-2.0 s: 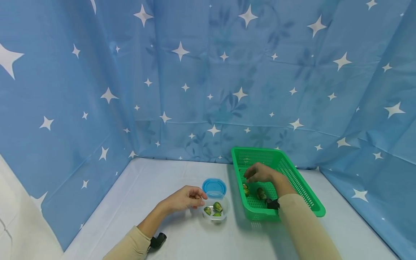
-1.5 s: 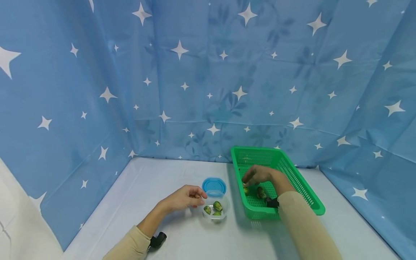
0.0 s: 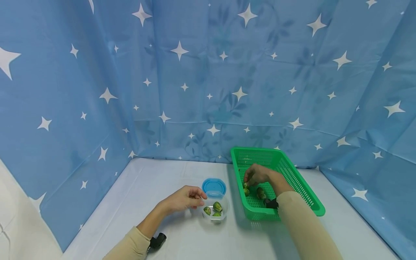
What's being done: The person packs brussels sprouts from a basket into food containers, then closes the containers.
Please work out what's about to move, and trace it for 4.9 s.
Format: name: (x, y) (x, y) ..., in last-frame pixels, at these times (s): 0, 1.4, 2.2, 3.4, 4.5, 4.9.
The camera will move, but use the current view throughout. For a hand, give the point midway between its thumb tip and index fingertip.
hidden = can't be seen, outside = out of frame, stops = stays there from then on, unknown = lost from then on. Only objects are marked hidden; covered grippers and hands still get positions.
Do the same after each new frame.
small green brussels sprout: (245, 185) (246, 179) (242, 168) (238, 155) (232, 144) (229, 150)
right hand: (249, 185) (250, 179) (247, 167) (243, 154) (238, 145) (237, 151)

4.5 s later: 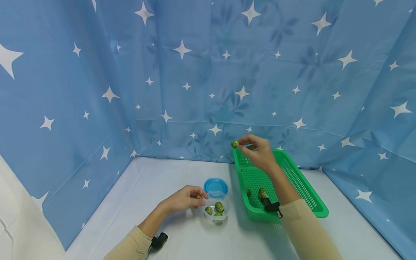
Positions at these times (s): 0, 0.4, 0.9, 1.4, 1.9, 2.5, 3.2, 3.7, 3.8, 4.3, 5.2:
small green brussels sprout: (235, 144) (232, 150) (231, 158) (231, 163) (229, 165) (224, 174) (221, 184) (216, 192) (216, 194) (215, 196) (215, 198)
right hand: (241, 145) (240, 151) (238, 160) (239, 164) (235, 167) (229, 175) (225, 185) (221, 194) (221, 195) (219, 197) (220, 199)

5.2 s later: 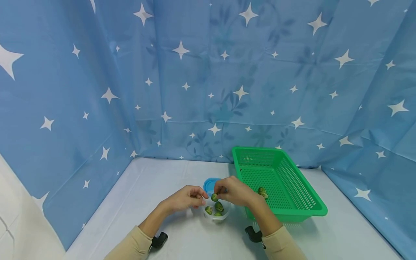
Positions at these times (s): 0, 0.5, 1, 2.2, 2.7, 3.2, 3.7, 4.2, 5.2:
right hand: (219, 198) (218, 199) (217, 200) (216, 200) (218, 198) (219, 193) (222, 187) (226, 176) (238, 161)

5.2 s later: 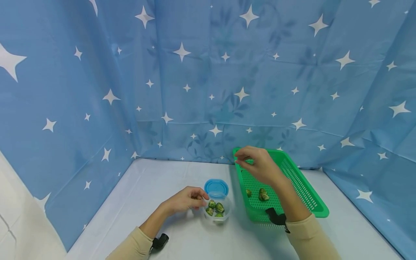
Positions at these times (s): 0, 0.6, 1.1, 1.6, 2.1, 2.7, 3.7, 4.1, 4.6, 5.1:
right hand: (239, 162) (246, 155) (250, 155) (253, 154) (252, 158) (254, 163) (253, 183) (253, 186) (253, 190) (253, 192)

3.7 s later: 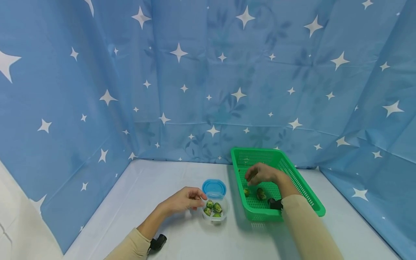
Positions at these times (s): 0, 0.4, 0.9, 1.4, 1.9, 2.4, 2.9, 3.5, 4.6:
pale yellow-green brussels sprout: (246, 192) (246, 192) (246, 192) (246, 192) (246, 192) (248, 192) (249, 193) (250, 193) (248, 181)
right hand: (251, 182) (251, 186) (251, 190) (251, 192) (251, 192) (252, 192) (251, 191) (253, 190) (251, 179)

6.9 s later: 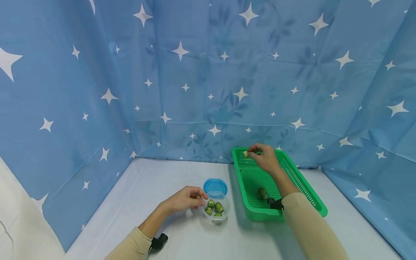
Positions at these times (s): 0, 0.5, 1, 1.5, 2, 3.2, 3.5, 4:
pale yellow-green brussels sprout: (246, 154) (244, 149) (240, 142) (237, 146) (233, 156) (226, 170) (223, 177) (220, 187)
right hand: (251, 153) (250, 148) (248, 142) (245, 146) (241, 156) (233, 170) (228, 176) (223, 186)

